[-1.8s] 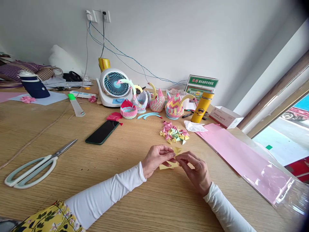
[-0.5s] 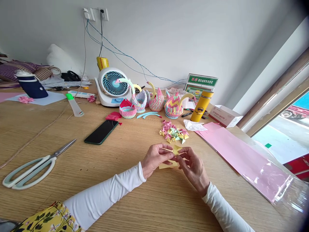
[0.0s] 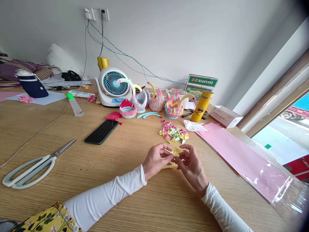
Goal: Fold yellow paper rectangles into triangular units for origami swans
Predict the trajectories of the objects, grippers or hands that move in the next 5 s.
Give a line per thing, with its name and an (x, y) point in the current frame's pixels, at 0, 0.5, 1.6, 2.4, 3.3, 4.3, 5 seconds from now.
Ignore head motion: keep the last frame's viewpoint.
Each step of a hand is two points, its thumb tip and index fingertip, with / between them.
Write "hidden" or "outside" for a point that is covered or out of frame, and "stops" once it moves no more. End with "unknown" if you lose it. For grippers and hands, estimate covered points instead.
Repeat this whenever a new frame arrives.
small folded yellow paper: (176, 153) (177, 156) (175, 154) (176, 157) (175, 159) (175, 153) (177, 155)
left hand: (177, 156)/(172, 151) (175, 162)/(177, 148) (179, 154)/(174, 152) (178, 155)/(177, 157) (179, 157)/(177, 160) (178, 155)/(176, 155) (177, 154)/(175, 153)
right hand: (175, 157)/(180, 149) (179, 160)/(179, 146) (179, 154)/(177, 155) (178, 155)/(179, 152) (181, 155)/(182, 150) (181, 154)/(179, 153) (179, 154)/(177, 158)

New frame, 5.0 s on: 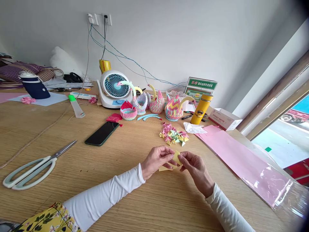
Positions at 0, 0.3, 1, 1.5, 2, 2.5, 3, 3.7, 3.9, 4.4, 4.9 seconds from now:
small folded yellow paper: (177, 157) (175, 156) (174, 159) (174, 159) (175, 159) (173, 160) (172, 158) (171, 156) (171, 157) (172, 160) (172, 161)
left hand: (177, 156)/(175, 155) (180, 159)/(175, 157) (179, 158)/(173, 158) (179, 157)/(174, 158) (178, 157)/(175, 158) (171, 159)/(177, 159) (176, 159)/(180, 158) (175, 157)/(180, 157) (175, 159)/(180, 158) (174, 164)/(175, 151) (175, 165)/(177, 155)
right hand: (179, 156)/(177, 160) (178, 158)/(176, 163) (175, 159)/(175, 164) (176, 159)/(175, 163) (176, 160)/(175, 162) (175, 160)/(172, 161) (176, 160)/(173, 159) (175, 161)/(171, 159) (176, 159)/(172, 159) (175, 159)/(173, 161) (175, 161)/(173, 163)

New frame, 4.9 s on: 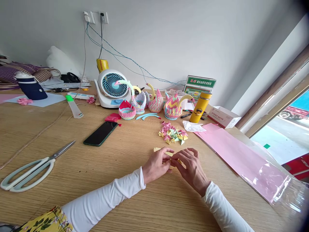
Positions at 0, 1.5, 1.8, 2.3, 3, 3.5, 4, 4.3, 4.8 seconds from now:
small folded yellow paper: (171, 160) (176, 153) (174, 154) (173, 154) (173, 157) (173, 156) (174, 155) stops
left hand: (174, 163)/(176, 154) (178, 156)/(174, 156) (177, 155)/(174, 154) (172, 154)/(172, 155) (174, 156)/(174, 156) (175, 152)/(172, 150) (177, 156)/(176, 156) stops
right hand: (174, 160)/(172, 161) (179, 155)/(178, 152) (176, 154)/(175, 152) (174, 155)/(174, 155) (177, 153)/(174, 157) (178, 154)/(178, 153) stops

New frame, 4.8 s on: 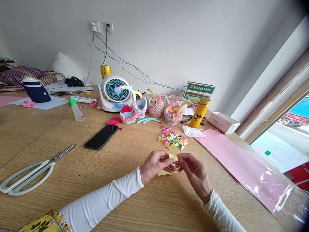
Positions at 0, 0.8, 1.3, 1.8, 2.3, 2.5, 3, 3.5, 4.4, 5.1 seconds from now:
small folded yellow paper: (174, 158) (174, 161) (172, 160) (173, 164) (171, 163) (172, 163) (173, 163) (173, 159) (174, 163) (174, 163)
left hand: (177, 160)/(176, 162) (176, 159)/(173, 157) (176, 160)/(175, 159) (176, 164)/(178, 160) (173, 163)/(177, 162) (173, 165)/(178, 163) (177, 164)/(174, 165) (176, 159)/(174, 158) stops
right hand: (179, 160)/(177, 158) (176, 161)/(174, 160) (174, 162)/(172, 161) (174, 163)/(172, 160) (173, 164)/(171, 163) (175, 164)/(173, 161) (176, 163)/(176, 157) stops

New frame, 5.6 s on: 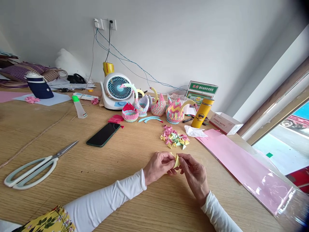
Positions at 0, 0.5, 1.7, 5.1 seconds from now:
small folded yellow paper: (177, 162) (178, 165) (176, 163) (172, 166)
left hand: (180, 163)/(178, 165) (181, 165)/(178, 168) (180, 160)/(178, 164) (171, 167)/(168, 168)
right hand: (181, 160)/(176, 158) (180, 161)/(178, 165) (180, 163)/(178, 164) unknown

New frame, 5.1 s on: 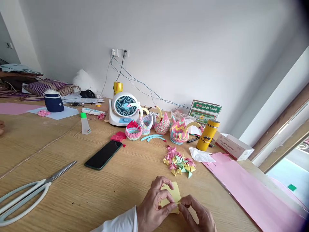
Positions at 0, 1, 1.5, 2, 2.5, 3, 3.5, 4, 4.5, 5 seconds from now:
small folded yellow paper: (178, 205) (179, 203) (182, 220) hidden hidden hidden hidden hidden hidden hidden
stack of yellow paper rectangles: (170, 195) (170, 195) (170, 195) (171, 198) (171, 197) (175, 199) stops
left hand: (177, 206)/(174, 207) (177, 202)/(176, 204) (171, 196)/(174, 197) (173, 208)/(169, 183) (171, 202)/(170, 183) (176, 204)/(173, 186) (181, 218)/(177, 189) stops

